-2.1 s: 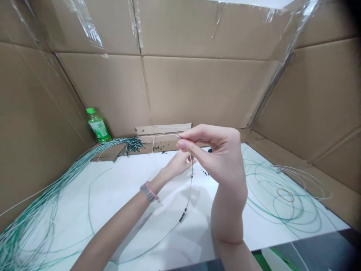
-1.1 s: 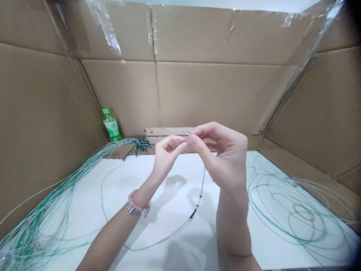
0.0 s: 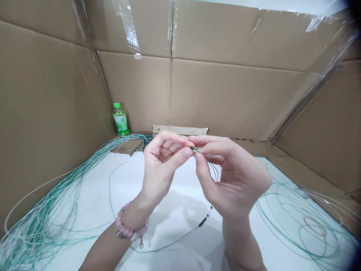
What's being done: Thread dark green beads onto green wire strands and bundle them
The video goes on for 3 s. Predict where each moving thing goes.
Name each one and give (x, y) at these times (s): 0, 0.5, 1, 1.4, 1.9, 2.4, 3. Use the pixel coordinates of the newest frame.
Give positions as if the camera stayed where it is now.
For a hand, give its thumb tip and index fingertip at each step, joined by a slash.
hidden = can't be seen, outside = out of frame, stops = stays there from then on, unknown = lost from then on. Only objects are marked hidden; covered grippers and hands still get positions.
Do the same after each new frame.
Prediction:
green wire strand with beads: (199, 227) (195, 222) (194, 223) (194, 222) (193, 226) (191, 225) (194, 232)
left hand: (193, 149)/(184, 145) (193, 151)/(180, 151) (188, 151)/(193, 146) (187, 149)/(192, 149) (186, 148)/(193, 147) (185, 143)/(190, 143) (188, 147)/(194, 146)
right hand: (196, 158)/(195, 160) (192, 159)/(192, 160) (193, 154)/(194, 157) (192, 154)/(194, 158) (190, 154)/(192, 158) (195, 153)/(189, 158) (195, 152)/(189, 158)

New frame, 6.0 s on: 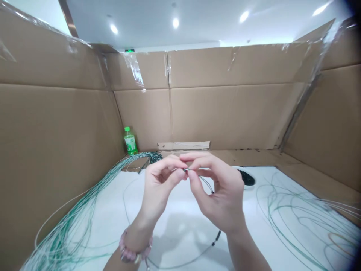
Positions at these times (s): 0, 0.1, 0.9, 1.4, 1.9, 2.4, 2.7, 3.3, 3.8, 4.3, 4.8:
green wire strand with beads: (211, 247) (204, 246) (193, 242) (197, 241) (197, 241) (197, 242) (187, 233) (179, 228) (173, 232) (170, 237) (172, 233)
dark green bead: (185, 169) (186, 170) (185, 175) (186, 176) (186, 176) (189, 177) (185, 169) (180, 162) (175, 158) (178, 161) (179, 161)
left hand: (185, 169)/(187, 169) (184, 170)/(186, 169) (188, 172)/(190, 174) (188, 175)/(190, 176) (188, 175)/(190, 176) (187, 177)/(191, 177) (185, 170)/(185, 171) (181, 163)/(180, 160) (176, 159)/(176, 158) (178, 161)/(178, 159) (180, 162)/(179, 158)
right hand: (192, 175)/(191, 175) (189, 176)/(188, 176) (191, 182)/(188, 182) (193, 183)/(188, 184) (193, 183)/(189, 187) (195, 183)/(187, 183) (189, 175)/(184, 175) (182, 163)/(181, 168) (184, 165)/(180, 164) stops

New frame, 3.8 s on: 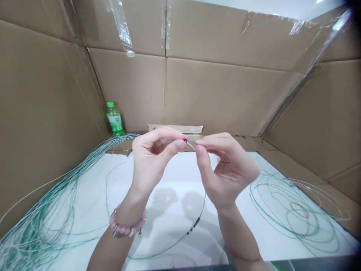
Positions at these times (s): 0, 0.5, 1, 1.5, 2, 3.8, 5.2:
green wire strand with beads: (190, 231) (186, 237) (187, 232) (189, 230) (194, 230) (229, 225) (200, 215)
dark green bead: (186, 141) (189, 144) (189, 144) (190, 143) (201, 170) hidden hidden
left hand: (187, 142)/(188, 140) (189, 144)/(191, 142) (189, 145)/(189, 141) (188, 142)/(192, 142) (192, 142)/(195, 144) unknown
right hand: (195, 149)/(195, 149) (195, 152)/(193, 153) (194, 149)/(192, 152) (197, 146)/(194, 149) (198, 160)/(195, 163) (231, 134)/(230, 139) (196, 146)/(195, 151)

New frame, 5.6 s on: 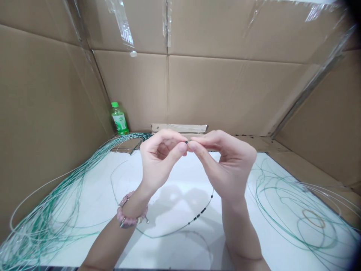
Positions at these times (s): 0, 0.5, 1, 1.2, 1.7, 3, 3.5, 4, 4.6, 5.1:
green wire strand with beads: (187, 225) (181, 233) (176, 236) (175, 235) (176, 234) (201, 246) (245, 231) (222, 227) (192, 221) (190, 220)
dark green bead: (187, 142) (183, 149) (178, 146) (179, 146) (180, 149) (212, 169) (266, 164) hidden hidden hidden
left hand: (186, 143)/(188, 142) (181, 149)/(184, 146) (177, 144)/(178, 146) (178, 145)/(179, 148) (178, 147)/(183, 147) (195, 139)/(199, 144) unknown
right hand: (190, 145)/(191, 148) (185, 153)/(189, 154) (185, 151)/(182, 151) (184, 154)/(181, 154) (184, 151)/(186, 154) (201, 144)/(201, 148) (247, 131)/(245, 136) (226, 134)/(227, 139) (194, 145)/(192, 146) (194, 145)/(191, 146)

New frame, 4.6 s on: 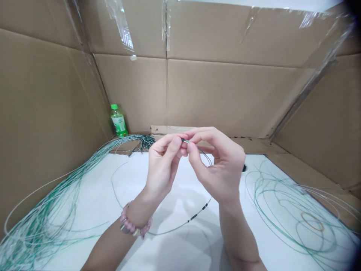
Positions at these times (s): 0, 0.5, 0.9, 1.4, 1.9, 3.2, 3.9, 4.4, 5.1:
green wire strand with beads: (187, 223) (185, 221) (185, 222) (182, 227) (178, 229) (177, 230) (172, 240) (171, 241) (197, 243)
dark green bead: (183, 140) (183, 140) (183, 141) (184, 141) (183, 143) (184, 144) (179, 146) (194, 173) (223, 185)
left hand: (183, 136)/(188, 139) (185, 137)/(187, 138) (182, 137)/(185, 137) (183, 143)/(185, 141) (181, 144)/(185, 142) (182, 143)/(186, 142) (174, 149)/(183, 150) (170, 147)/(174, 153) unknown
right hand: (191, 147)/(188, 148) (191, 147)/(187, 148) (187, 146)/(185, 149) (187, 147)/(186, 150) (185, 147)/(185, 151) (188, 150)/(184, 152) (183, 149)/(180, 151) (193, 174)/(191, 170) (216, 141)/(215, 146)

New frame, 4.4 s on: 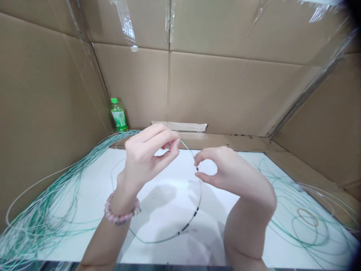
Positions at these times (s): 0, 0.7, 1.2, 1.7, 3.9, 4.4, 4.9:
green wire strand with beads: (177, 235) (203, 237) (224, 236) (206, 237) (250, 166) (238, 194) (225, 209)
dark green bead: (197, 169) (228, 181) (238, 181) (231, 184) (253, 159) (247, 177) hidden
dark green bead: hidden hidden hidden hidden hidden (199, 113) (197, 140)
right hand: (196, 169)/(194, 166) (222, 137)/(222, 142) (227, 137)/(226, 142) (214, 140)/(213, 145) (248, 135)/(251, 133) (237, 130)/(238, 134) (201, 151)/(205, 151)

